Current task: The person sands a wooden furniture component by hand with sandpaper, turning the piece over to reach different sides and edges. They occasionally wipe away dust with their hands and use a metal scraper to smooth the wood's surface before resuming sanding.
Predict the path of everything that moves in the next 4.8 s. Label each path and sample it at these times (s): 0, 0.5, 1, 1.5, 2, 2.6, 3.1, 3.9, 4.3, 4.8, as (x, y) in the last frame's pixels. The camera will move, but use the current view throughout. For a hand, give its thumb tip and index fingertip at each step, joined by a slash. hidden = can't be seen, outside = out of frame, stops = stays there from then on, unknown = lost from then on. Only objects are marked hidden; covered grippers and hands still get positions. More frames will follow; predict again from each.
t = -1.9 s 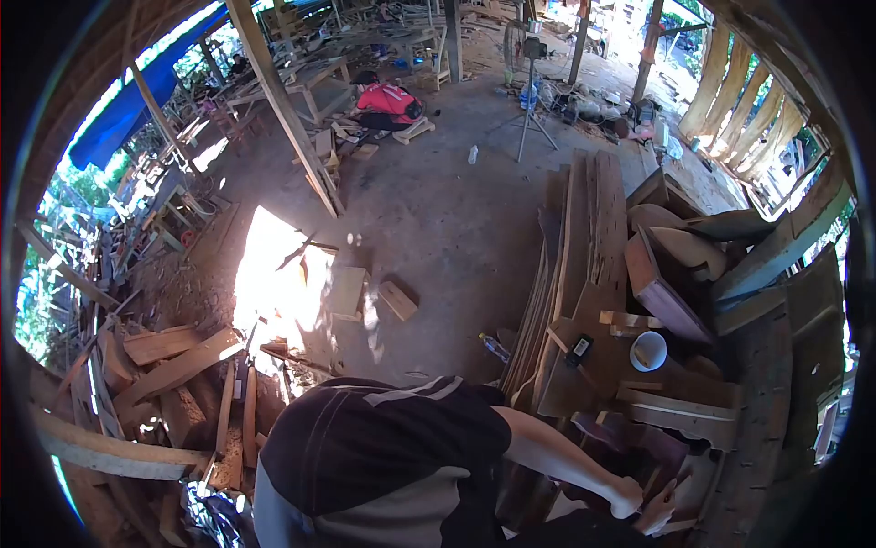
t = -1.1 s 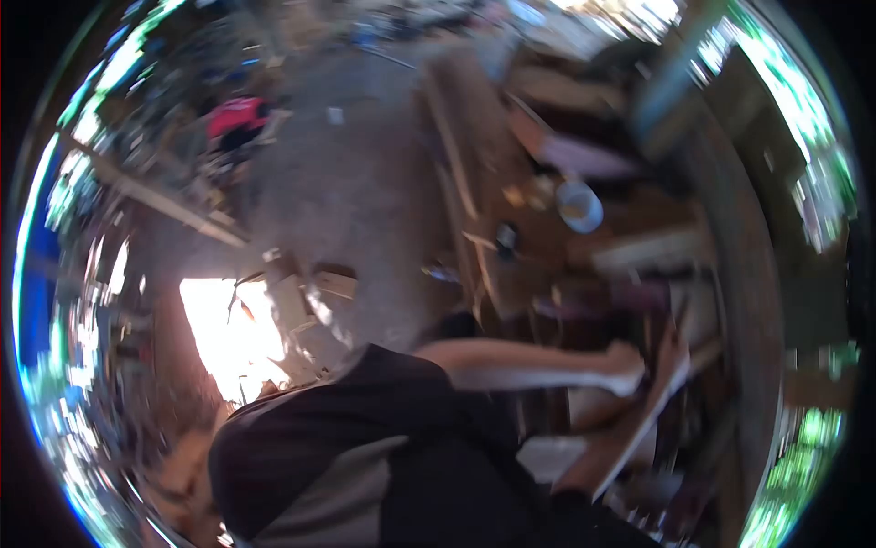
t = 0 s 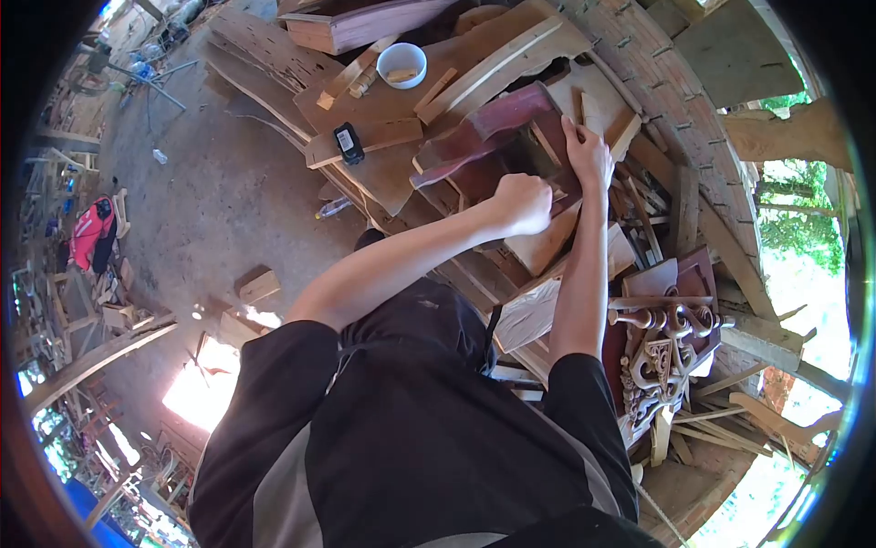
folded brown sandpaper: hidden (533, 201) (525, 211) (499, 220) (497, 228) (514, 207) (530, 198) (531, 195) (558, 181) (542, 199)
left hand: (564, 218)/(529, 211) (544, 230)/(513, 213) (552, 226)/(514, 208) (517, 248)/(494, 222) (497, 255)/(507, 215) (512, 257)/(548, 215) (526, 247)/(559, 205) (534, 242)/(562, 203) (570, 225)/(594, 184) (554, 234)/(571, 195)
right hand: (563, 121)/(574, 131) (562, 115)/(572, 128) (562, 115)/(572, 128) (561, 116)/(569, 129) (560, 116)/(567, 131) (563, 119)/(569, 132) (576, 121)/(572, 133) (562, 123)/(553, 132) stops

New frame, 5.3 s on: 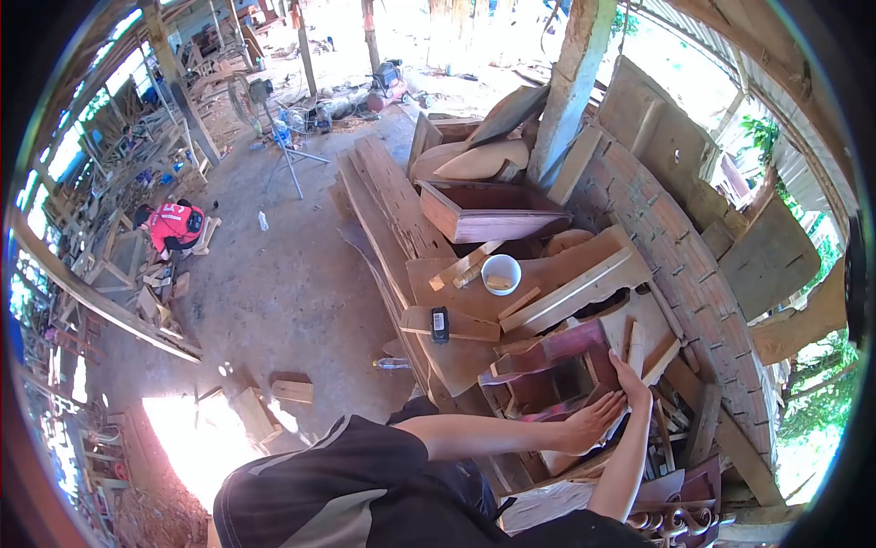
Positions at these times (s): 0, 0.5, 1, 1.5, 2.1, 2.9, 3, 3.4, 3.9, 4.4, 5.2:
small red wooden stool: (556, 377) (556, 381) (554, 378) (552, 376) (553, 372) (576, 380) (571, 383) (575, 385) (572, 387) (572, 387) (593, 402)
folded brown sandpaper: (600, 406) (596, 400) (590, 399) (600, 391) (603, 396) (608, 402) (587, 412) (569, 425) (547, 434) (554, 502) (559, 513)
left hand: (602, 437)/(623, 405) (609, 432)/(615, 396) (589, 443)/(612, 407) (608, 430)/(623, 394) (601, 431)/(615, 398) (599, 432)/(621, 402) (580, 443)/(607, 414) (557, 456)/(589, 427) (534, 460)/(566, 432) (558, 509)/(570, 497) (601, 377)/(589, 383)
right hand: (611, 352)/(595, 367) (613, 352)/(607, 355) (614, 353)/(601, 358) (616, 351)/(609, 355) (610, 354)/(606, 350) (622, 348)/(620, 348) (613, 350)/(615, 345) (610, 349)/(612, 348) (638, 423)/(632, 418) (556, 522)/(552, 499) (555, 525)/(556, 522)

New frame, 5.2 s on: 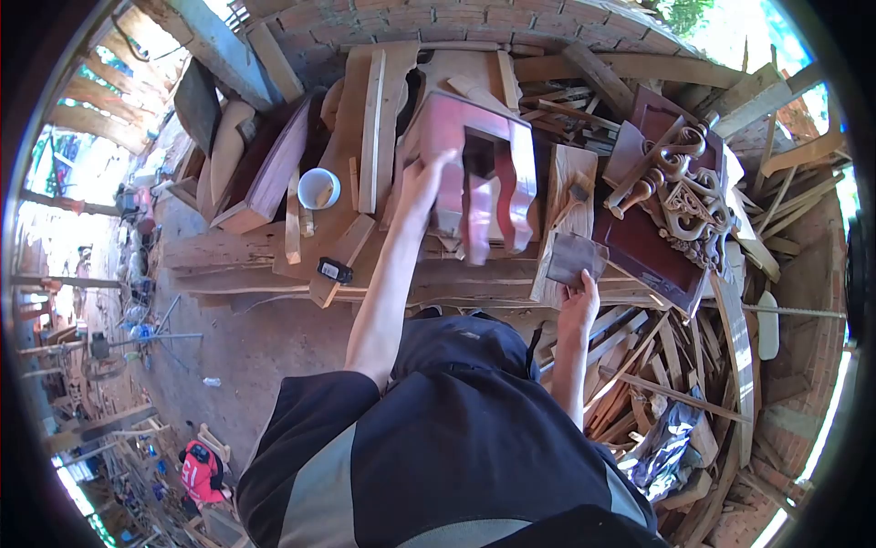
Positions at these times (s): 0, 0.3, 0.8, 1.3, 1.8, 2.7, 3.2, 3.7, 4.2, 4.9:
small red wooden stool: (475, 171) (476, 191) (471, 192) (473, 192) stops
folded brown sandpaper: (576, 260) (598, 249) (520, 165) (534, 167) (475, 149) (420, 154) (441, 139) (442, 135) (495, 139) (484, 141)
left hand: (449, 153)/(452, 165) (433, 180)/(443, 195) (432, 187)/(441, 197) (434, 189)/(441, 197) (444, 191)/(452, 193) (434, 189)/(442, 188) (437, 189)/(448, 194) stops
right hand: (585, 272)/(584, 267) (587, 255)/(599, 243) (498, 171)/(528, 149) (518, 169)/(540, 161) (461, 161)/(472, 142) (420, 167)/(410, 154) (450, 159)/(443, 140) (444, 150)/(441, 139) (486, 149)/(495, 133) (476, 145)/(475, 134)

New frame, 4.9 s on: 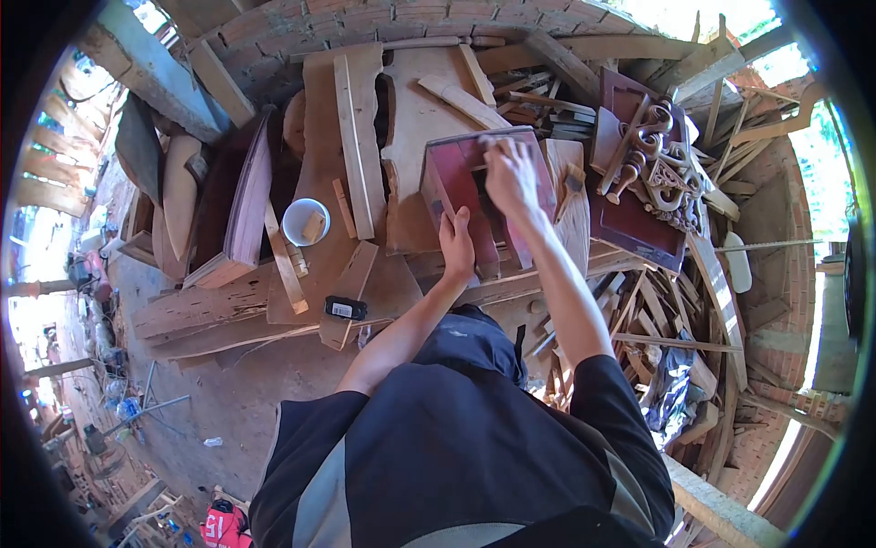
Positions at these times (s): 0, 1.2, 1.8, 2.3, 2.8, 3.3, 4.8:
folded brown sandpaper: (498, 149) (457, 148) (471, 174) (526, 169) (517, 158) (530, 144) (486, 154)
left hand: (461, 207)/(461, 205) (495, 237)/(482, 235) (493, 238)/(482, 229) (490, 236)/(478, 222) (488, 236)/(476, 221) (489, 237)/(476, 224) (487, 238)/(478, 228)
right hand: (491, 155)/(487, 143) (460, 158)/(452, 151) (482, 179)/(476, 172) (522, 191)/(527, 177) (500, 173)/(510, 145) (519, 146)/(519, 133) (465, 160)/(468, 144)

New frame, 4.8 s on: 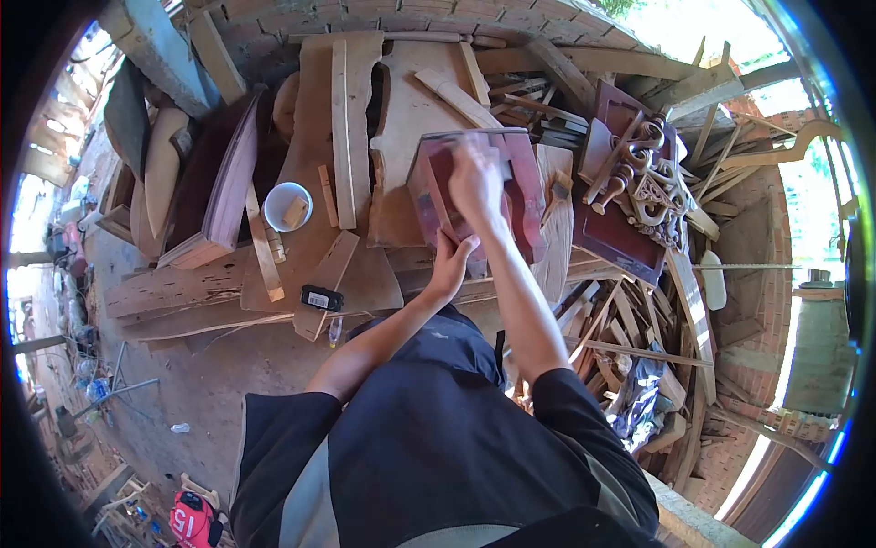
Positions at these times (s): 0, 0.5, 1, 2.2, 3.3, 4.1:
small red wooden stool: (479, 192) (475, 192) (478, 192) (459, 188) (422, 188) (425, 184)
folded brown sandpaper: (479, 153) (492, 156) (461, 155) (523, 193) (533, 193) (468, 208)
left hand: (473, 237)/(463, 226) (471, 237)/(462, 220) (468, 236)/(457, 218) (425, 170)/(422, 177) (400, 147)/(374, 158) (398, 145)/(371, 154)
right hand: (458, 157)/(462, 142) (463, 145)/(471, 131) (434, 158)/(436, 140) (525, 209)/(510, 191) (566, 175)/(541, 175) (468, 228)/(457, 217)

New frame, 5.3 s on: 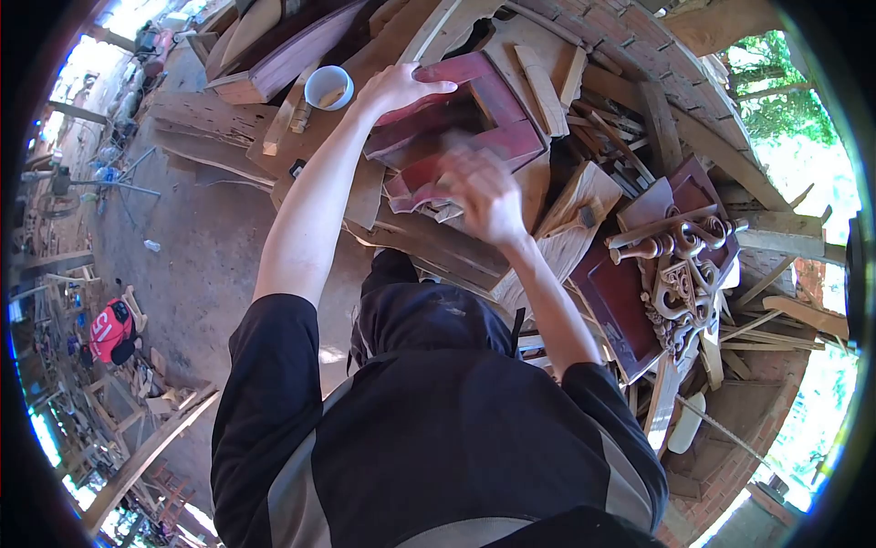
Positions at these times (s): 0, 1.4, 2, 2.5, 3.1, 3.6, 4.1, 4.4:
folded brown sandpaper: (463, 159) (529, 136) (525, 143) (439, 162) (438, 164) (423, 169) (447, 165) (450, 170)
right hand: (467, 180)/(459, 175) (516, 143)/(514, 129) (516, 162)/(512, 132) (430, 190)/(428, 168) (424, 189)/(427, 165) (425, 193)/(427, 168) (449, 195)/(449, 172) (454, 198)/(451, 176)

